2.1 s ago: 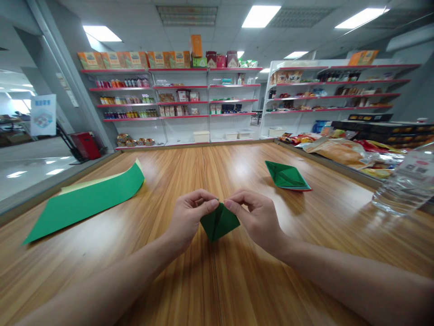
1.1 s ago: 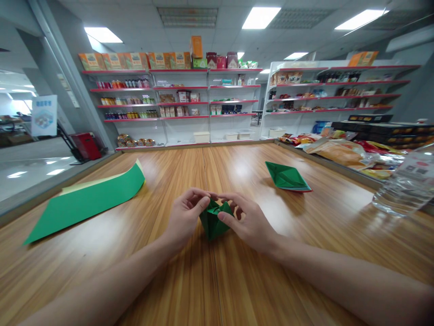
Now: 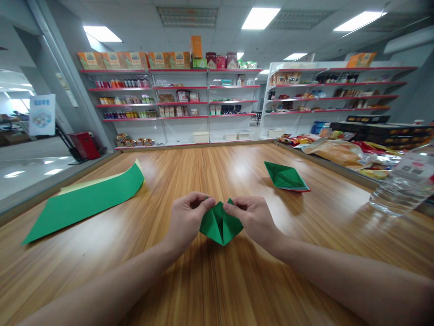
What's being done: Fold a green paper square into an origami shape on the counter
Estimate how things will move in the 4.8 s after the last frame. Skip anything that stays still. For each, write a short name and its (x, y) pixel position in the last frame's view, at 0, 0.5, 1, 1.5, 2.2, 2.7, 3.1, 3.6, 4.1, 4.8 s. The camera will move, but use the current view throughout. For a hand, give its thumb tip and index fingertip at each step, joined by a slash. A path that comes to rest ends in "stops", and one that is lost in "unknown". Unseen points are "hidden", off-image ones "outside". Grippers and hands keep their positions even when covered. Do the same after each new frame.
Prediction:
green origami paper boat: (221, 225) (215, 205) (219, 206) (214, 202) (222, 205) (218, 229) (216, 230) (214, 233) (217, 240) (213, 235)
left hand: (216, 200)/(215, 203) (190, 185)/(191, 189) (211, 198)/(211, 197) (198, 190)/(201, 188) (203, 193)/(211, 188) (221, 208)/(216, 223) (216, 208)/(213, 223) (218, 198)/(209, 227) (218, 197)/(211, 227) (215, 198)/(207, 225)
right hand: (224, 203)/(233, 220) (236, 188)/(236, 196) (238, 188)/(240, 197) (231, 195)/(229, 195) (231, 196)/(228, 196) (219, 212)/(226, 217) (219, 214)/(233, 244) (209, 240)/(228, 270) (203, 263)/(223, 296) (204, 245)/(222, 275)

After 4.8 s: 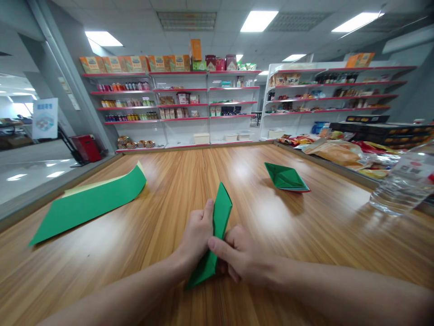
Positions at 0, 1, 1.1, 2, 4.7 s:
green origami paper boat: (216, 235) (212, 252) (212, 248) (208, 267) (223, 242)
left hand: (217, 199)/(210, 225) (222, 204)/(216, 233) (222, 203)/(213, 230) (231, 213)/(217, 239) (227, 201)/(221, 230)
right hand: (208, 245)/(226, 274) (215, 231)/(230, 263) (218, 227)/(232, 258) (217, 251)/(231, 291) (210, 250)/(226, 291)

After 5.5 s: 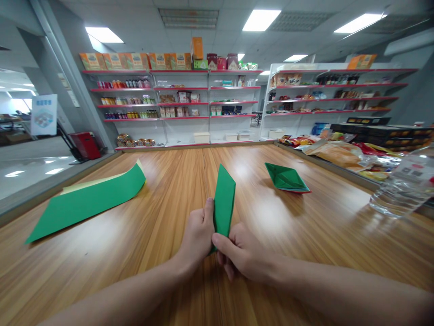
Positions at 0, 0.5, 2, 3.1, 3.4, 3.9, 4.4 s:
green origami paper boat: (223, 210) (229, 210) (212, 241) (217, 232) (221, 217) (223, 215) (223, 227)
left hand: (216, 198)/(212, 228) (216, 199)/(217, 230) (212, 197)/(221, 227) (222, 207)/(223, 232) (222, 213)/(225, 225) (222, 209)/(233, 229) (231, 222)/(233, 208)
right hand: (211, 236)/(222, 266) (217, 237)/(221, 274) (229, 203)/(227, 232) (219, 221)/(231, 245) (225, 206)/(230, 224) (227, 204)/(232, 224) (230, 203)/(230, 226)

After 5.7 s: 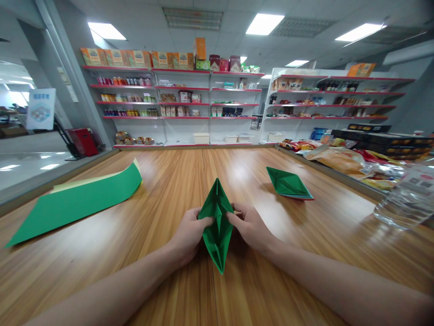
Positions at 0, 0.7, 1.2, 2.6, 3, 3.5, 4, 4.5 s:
green origami paper boat: (218, 225) (222, 232) (224, 235) (225, 243) (223, 246) (224, 251) (228, 236) (230, 226)
left hand: (221, 220)/(221, 216) (224, 227)/(225, 222) (226, 232)/(228, 225) (220, 210)/(224, 223) (222, 214)/(225, 238) (232, 221)/(231, 245) (234, 224)/(234, 238) (229, 215)/(222, 238)
right hand: (227, 215)/(224, 218) (234, 217)/(237, 208) (234, 224)/(241, 239) (225, 231)/(240, 252) (226, 229)/(238, 255) (230, 213)/(238, 235) (249, 189)/(249, 207) (253, 184)/(252, 203)

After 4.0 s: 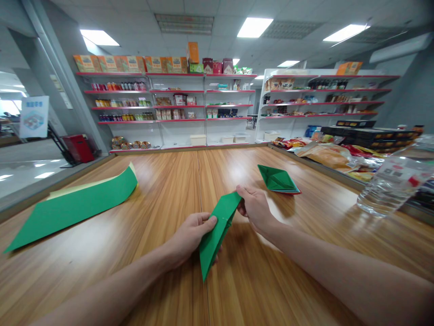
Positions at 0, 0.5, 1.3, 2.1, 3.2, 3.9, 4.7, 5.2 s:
green origami paper boat: (217, 228) (219, 219) (205, 215) (204, 210) (201, 211) (202, 212) (204, 214) (205, 217)
stack of multicolored origami boats: (278, 180) (278, 180) (278, 180) (268, 183) (229, 218) (229, 219) (230, 223) (230, 223)
left hand: (221, 216)/(222, 230) (216, 208)/(211, 230) (206, 210)/(214, 214) (204, 203)/(207, 208) (205, 202)/(202, 199) (207, 204)/(205, 201) (213, 210)/(213, 203) (204, 204)/(207, 216)
right hand: (236, 185)/(238, 201) (239, 180)/(239, 198) (250, 178)/(249, 177) (273, 182)/(272, 183) (227, 206)/(223, 203) (226, 204)/(221, 202) (226, 205)/(225, 206) (227, 204)/(225, 206)

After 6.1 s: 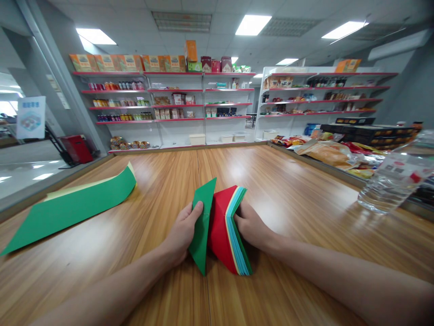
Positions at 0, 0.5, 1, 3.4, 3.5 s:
green origami paper boat: (202, 224) (205, 226) (202, 231) (215, 255) (215, 249)
stack of multicolored origami boats: (229, 230) (229, 235) (226, 245) (235, 259) (235, 256)
left hand: (206, 203)/(211, 203) (204, 201)/(203, 190) (199, 197)/(204, 188) (207, 220)/(212, 198) (205, 217)/(210, 196)
right hand: (226, 211)/(222, 212) (223, 216)/(214, 212) (221, 232)/(212, 225) (215, 235)/(207, 230) (215, 230)/(208, 226)

